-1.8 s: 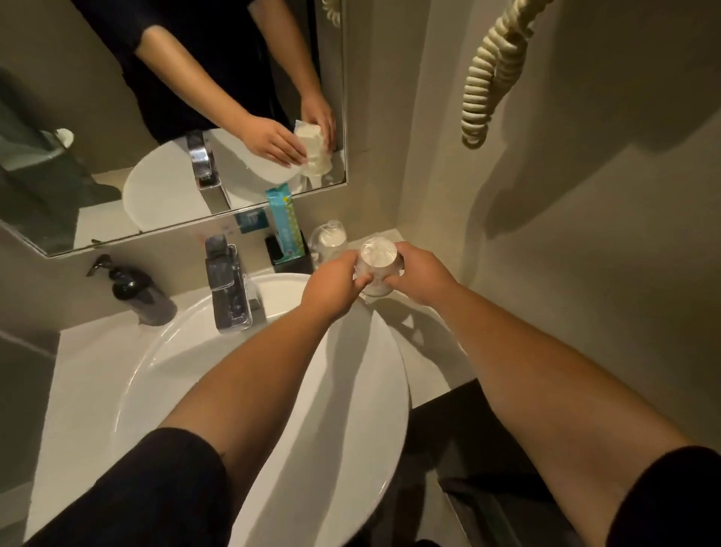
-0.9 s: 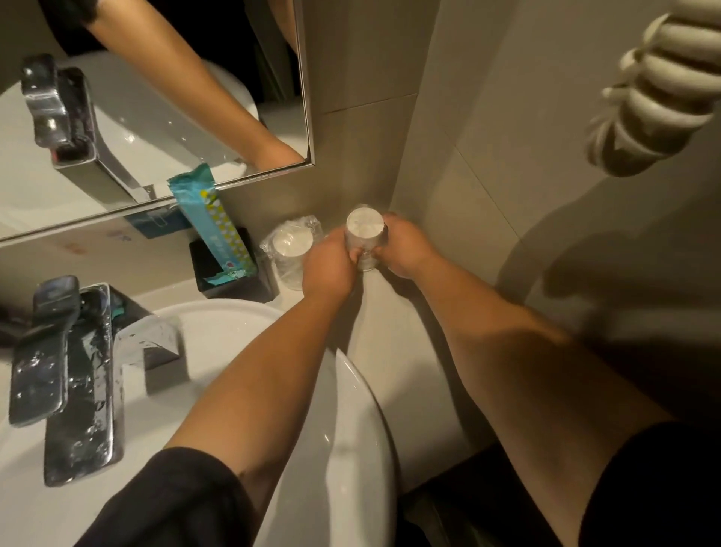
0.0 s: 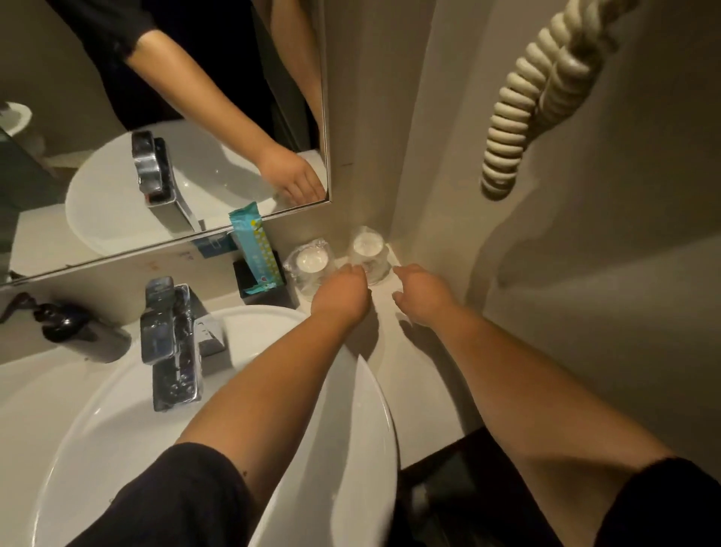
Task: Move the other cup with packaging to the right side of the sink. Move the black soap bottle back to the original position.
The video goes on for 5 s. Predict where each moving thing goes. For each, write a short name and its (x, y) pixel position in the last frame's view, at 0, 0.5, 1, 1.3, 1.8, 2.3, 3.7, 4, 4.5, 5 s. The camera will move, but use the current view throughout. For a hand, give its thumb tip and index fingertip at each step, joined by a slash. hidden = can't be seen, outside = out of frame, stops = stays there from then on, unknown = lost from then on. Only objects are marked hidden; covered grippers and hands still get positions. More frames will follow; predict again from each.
left hand: (363, 286)/(357, 275) (351, 356)/(334, 339) (282, 524)/(253, 501) outside outside outside (38, 338)/(37, 328) (50, 342)/(51, 330) (56, 338)/(51, 324) (60, 337)/(55, 321)
right hand: (395, 292)/(397, 268) (380, 360)/(393, 330) (333, 509)/(341, 446) outside/(269, 542) outside outside/(94, 544) (59, 344)/(86, 316) (80, 339)/(84, 317) (82, 335)/(92, 313) (76, 337)/(85, 310)

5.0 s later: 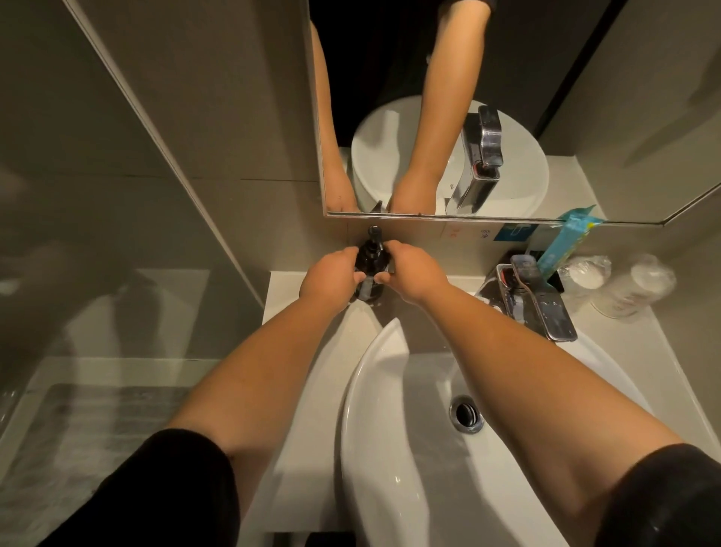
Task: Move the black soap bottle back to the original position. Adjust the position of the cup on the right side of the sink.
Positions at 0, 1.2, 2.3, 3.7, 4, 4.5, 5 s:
black soap pump bottle: (372, 265) (415, 265) stops
plastic-wrapped white cup: (581, 280) (581, 280) (581, 280) (581, 280) (581, 280) (587, 290) (594, 290)
left hand: (361, 270)/(355, 254) (405, 271)/(398, 257) (418, 409)/(399, 383) (630, 413)/(602, 384) (618, 376)/(592, 345) (582, 364)/(571, 326) (581, 364)/(571, 326)
right hand: (376, 276)/(382, 253) (426, 271)/(423, 266) (454, 426)/(457, 380) (663, 424)/(683, 375) (652, 369)/(665, 320) (601, 298)/(571, 260) (581, 291)/(573, 261)

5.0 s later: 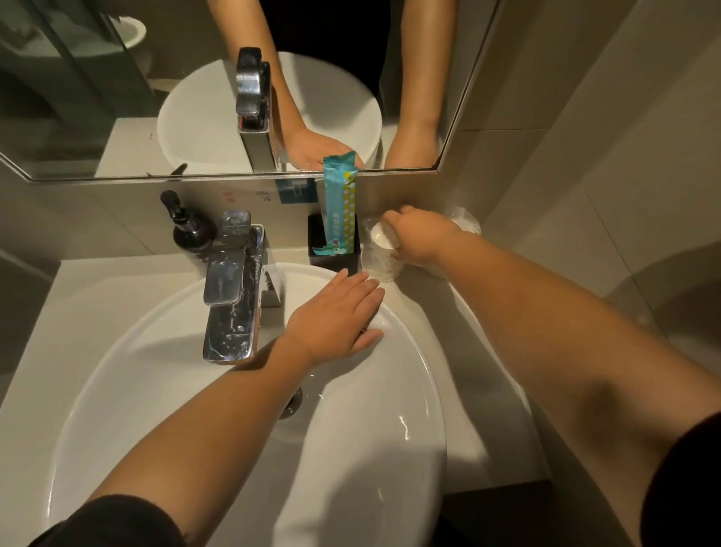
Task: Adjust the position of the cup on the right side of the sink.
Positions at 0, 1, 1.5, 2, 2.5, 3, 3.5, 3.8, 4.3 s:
plastic-wrapped white cup: (462, 223) (462, 223) (446, 244) (438, 245) (441, 246) (442, 243) (452, 232) stops
right hand: (392, 253)/(386, 221) (407, 251)/(398, 205) (448, 250)/(458, 220) (456, 244)/(436, 223) (460, 243)/(439, 223) (457, 246)/(444, 212) (362, 250)/(359, 250) (355, 254)/(352, 249) (355, 253)/(355, 252)

